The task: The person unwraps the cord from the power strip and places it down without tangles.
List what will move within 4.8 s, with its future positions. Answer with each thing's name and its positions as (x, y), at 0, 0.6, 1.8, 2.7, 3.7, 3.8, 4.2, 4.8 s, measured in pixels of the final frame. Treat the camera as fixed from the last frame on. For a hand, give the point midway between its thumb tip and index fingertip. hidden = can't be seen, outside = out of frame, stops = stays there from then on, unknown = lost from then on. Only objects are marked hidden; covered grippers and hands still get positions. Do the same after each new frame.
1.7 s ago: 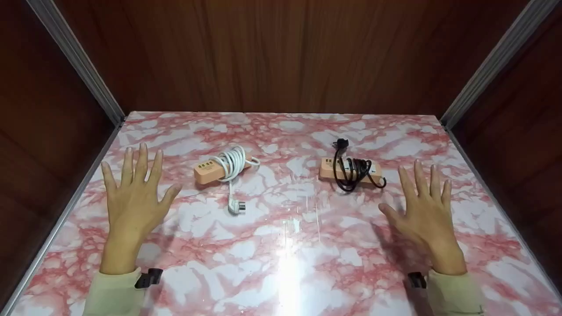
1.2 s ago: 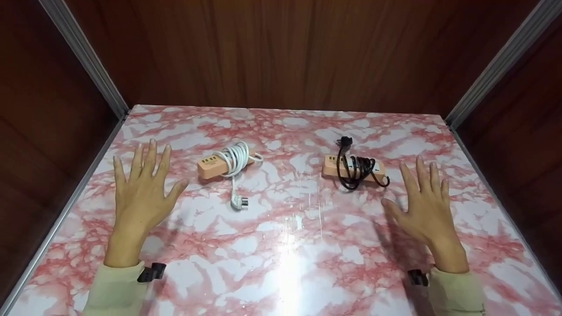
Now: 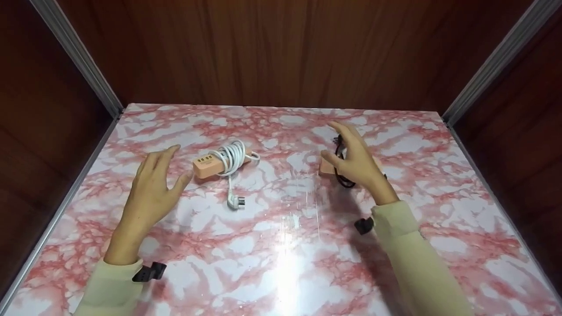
left hand: (190, 157) (209, 166) (226, 182) (226, 183) (223, 182) (223, 182) (226, 181) (234, 185)
right hand: (329, 134) (282, 137) (253, 146) (248, 159) (243, 157) (243, 157) (243, 158) (252, 157)

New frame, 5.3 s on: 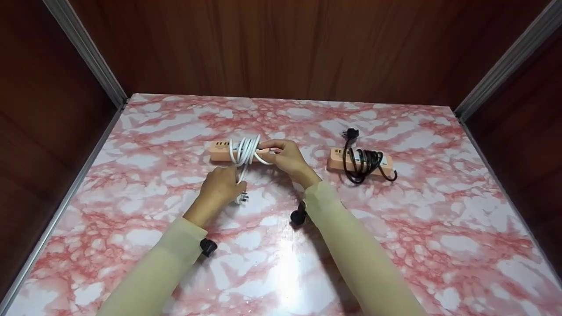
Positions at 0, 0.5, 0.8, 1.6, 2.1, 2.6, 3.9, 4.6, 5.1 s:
peach power strip with white cord: (241, 152) (251, 151) (265, 138) (301, 119) (306, 120) (315, 118) (314, 131) (311, 140) (310, 138)
left hand: (244, 180) (248, 184) (259, 173) (287, 156) (292, 158) (292, 158) (277, 146) (268, 129) (263, 122)
right hand: (261, 148) (272, 147) (289, 137) (333, 124) (341, 127) (351, 125) (352, 135) (349, 140) (347, 138)

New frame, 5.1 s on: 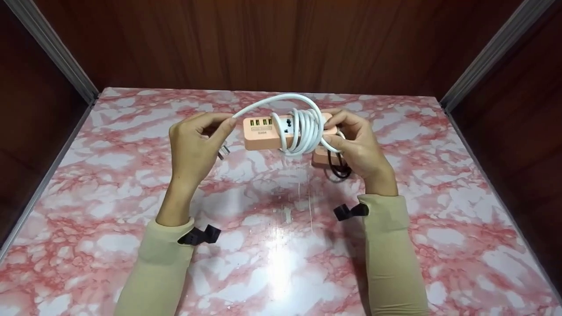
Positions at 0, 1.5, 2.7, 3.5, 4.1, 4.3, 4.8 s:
peach power strip with white cord: (291, 132) (295, 122) (284, 126) (283, 127) (278, 125) stops
left hand: (239, 116) (241, 175) (226, 225) (228, 222) (228, 223) (228, 223) (231, 213)
right hand: (329, 132) (330, 124) (321, 130) (319, 130) (314, 127) stops

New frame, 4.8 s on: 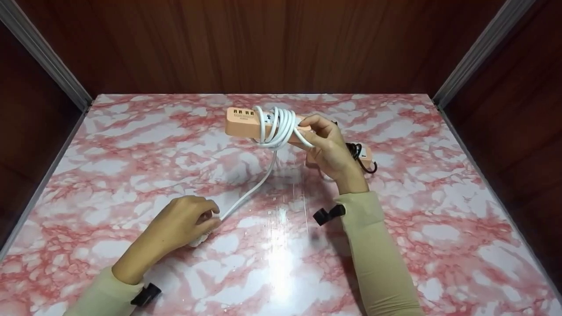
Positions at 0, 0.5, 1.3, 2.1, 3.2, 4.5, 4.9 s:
peach power strip with white cord: (270, 126) (269, 127) (269, 126) (273, 124) (276, 132) (292, 124) (298, 119)
left hand: (226, 216) (251, 187) (268, 178) (271, 177) (255, 158) (237, 113) (223, 128)
right hand: (305, 128) (304, 128) (304, 128) (307, 126) (313, 131) (328, 127) (332, 125)

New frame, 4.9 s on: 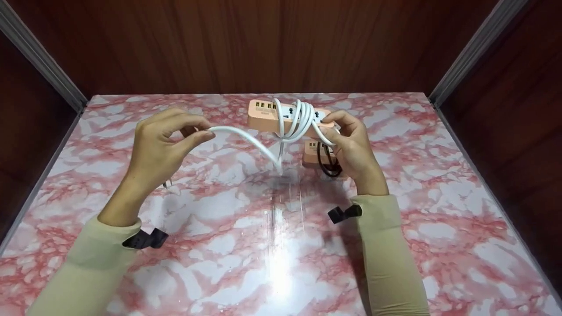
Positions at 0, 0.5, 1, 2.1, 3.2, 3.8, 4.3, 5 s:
left hand: (216, 128) (202, 157) (196, 182) (189, 224) (219, 192) (252, 173) (269, 165) (274, 168)

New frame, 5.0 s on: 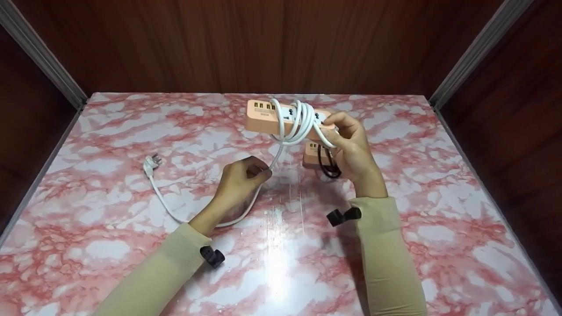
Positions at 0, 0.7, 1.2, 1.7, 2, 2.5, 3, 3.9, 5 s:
peach power strip with white cord: (290, 121) (293, 117) (293, 120) (291, 127) (291, 126) (292, 123) (296, 118) (299, 113) (301, 110)
left hand: (274, 169) (273, 170) (265, 161) (249, 128) (245, 107) (242, 99) (237, 127) (209, 185) (175, 208)
right hand: (327, 125) (330, 123) (331, 125) (328, 128) (328, 128) (327, 126) (331, 122) (334, 120) (337, 118)

